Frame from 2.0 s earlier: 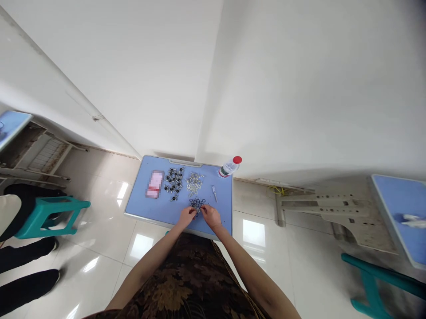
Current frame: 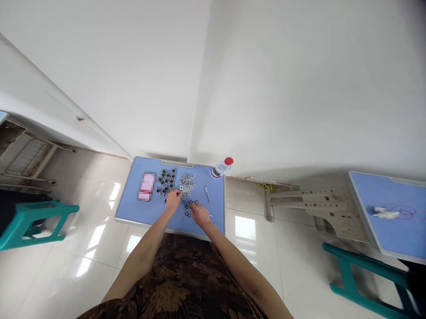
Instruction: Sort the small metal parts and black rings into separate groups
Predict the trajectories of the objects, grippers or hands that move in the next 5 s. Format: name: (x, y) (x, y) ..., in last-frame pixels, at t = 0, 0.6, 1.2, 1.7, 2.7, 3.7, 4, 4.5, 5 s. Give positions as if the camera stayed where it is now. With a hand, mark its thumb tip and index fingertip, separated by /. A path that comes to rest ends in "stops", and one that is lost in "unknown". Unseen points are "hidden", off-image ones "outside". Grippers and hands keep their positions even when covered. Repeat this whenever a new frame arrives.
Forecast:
left hand: (179, 194)/(181, 195) (183, 212)/(187, 208) (183, 212)/(185, 208) (182, 211)/(185, 208) (184, 210)/(187, 207) (180, 194)/(183, 194) (179, 195)/(183, 192) (184, 206)/(189, 203) (185, 212)/(190, 204)
right hand: (192, 210)/(189, 207) (191, 209)/(189, 207) (191, 209)/(189, 206) (190, 210)/(188, 207) (193, 206)/(191, 208) (199, 208)/(195, 205) (206, 211)/(202, 208) (200, 211)/(194, 208) (201, 209)/(197, 204)

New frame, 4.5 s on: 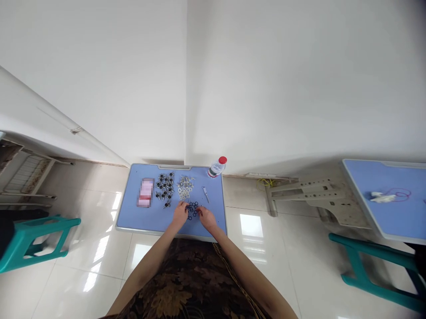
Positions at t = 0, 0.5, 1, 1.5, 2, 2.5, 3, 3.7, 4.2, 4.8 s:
left hand: (185, 210)/(190, 205) (186, 215)/(190, 207) (189, 209)/(192, 200) (191, 219)/(191, 206) (191, 214)/(194, 203) (183, 215)/(188, 209) (190, 213)/(193, 212) (189, 207)/(195, 203) (191, 205)/(195, 208) (186, 211)/(189, 211)
right hand: (200, 212)/(195, 210) (201, 210)/(197, 206) (203, 207)/(199, 197) (203, 210)/(202, 198) (206, 216)/(201, 209) (205, 220)/(198, 216) (201, 216)/(195, 210) (200, 225)/(190, 220) (201, 209)/(199, 206) (199, 205)/(196, 205)

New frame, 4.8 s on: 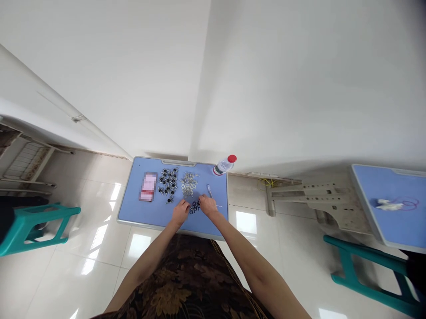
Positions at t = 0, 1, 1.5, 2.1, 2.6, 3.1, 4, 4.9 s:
left hand: (187, 207)/(191, 208) (194, 212)/(196, 202) (191, 207)/(194, 196) (189, 205)/(194, 195) (183, 216)/(187, 206) (184, 211)/(188, 206) (193, 203)/(195, 203) (194, 204)/(196, 205)
right hand: (202, 201)/(198, 201) (202, 195)/(200, 195) (201, 196)/(200, 197) (203, 197)/(201, 197) (188, 202)/(186, 203) (195, 200)/(192, 201) (202, 207)/(201, 204) (200, 204)/(197, 204)

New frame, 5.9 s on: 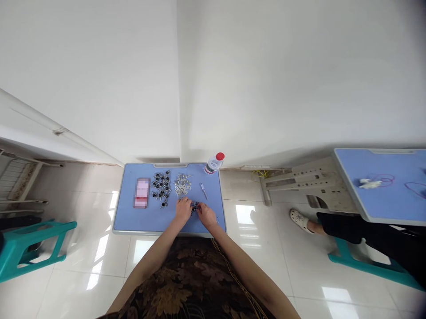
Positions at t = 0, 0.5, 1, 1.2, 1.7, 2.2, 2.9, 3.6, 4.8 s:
left hand: (190, 206)/(192, 205) (190, 204)/(192, 206) (190, 204)/(192, 204) (190, 203)/(192, 203) (178, 201)/(181, 201) (177, 202)/(183, 199) (189, 204)/(192, 206) (180, 201)/(183, 202) (185, 206)/(187, 206)
right hand: (198, 209)/(197, 207) (197, 209)/(195, 206) (196, 207)/(193, 205) (194, 206)/(191, 206) (189, 203)/(186, 202) (201, 206)/(199, 204) (199, 204)/(198, 204) (190, 203)/(188, 204) (200, 208)/(199, 206)

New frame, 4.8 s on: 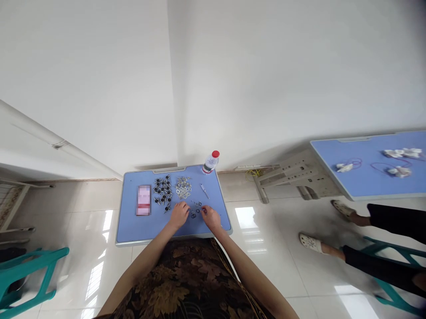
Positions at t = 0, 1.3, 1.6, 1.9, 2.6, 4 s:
left hand: (187, 210)/(189, 210) (191, 215)/(194, 216) (185, 209)/(188, 209) (182, 209)/(186, 207) (191, 215)/(193, 219) (181, 209)/(185, 205)
right hand: (202, 211)/(201, 209) (199, 217)/(196, 217) (193, 211)/(191, 211) (197, 210)/(194, 209) (203, 213)/(201, 212) (195, 207)/(193, 205)

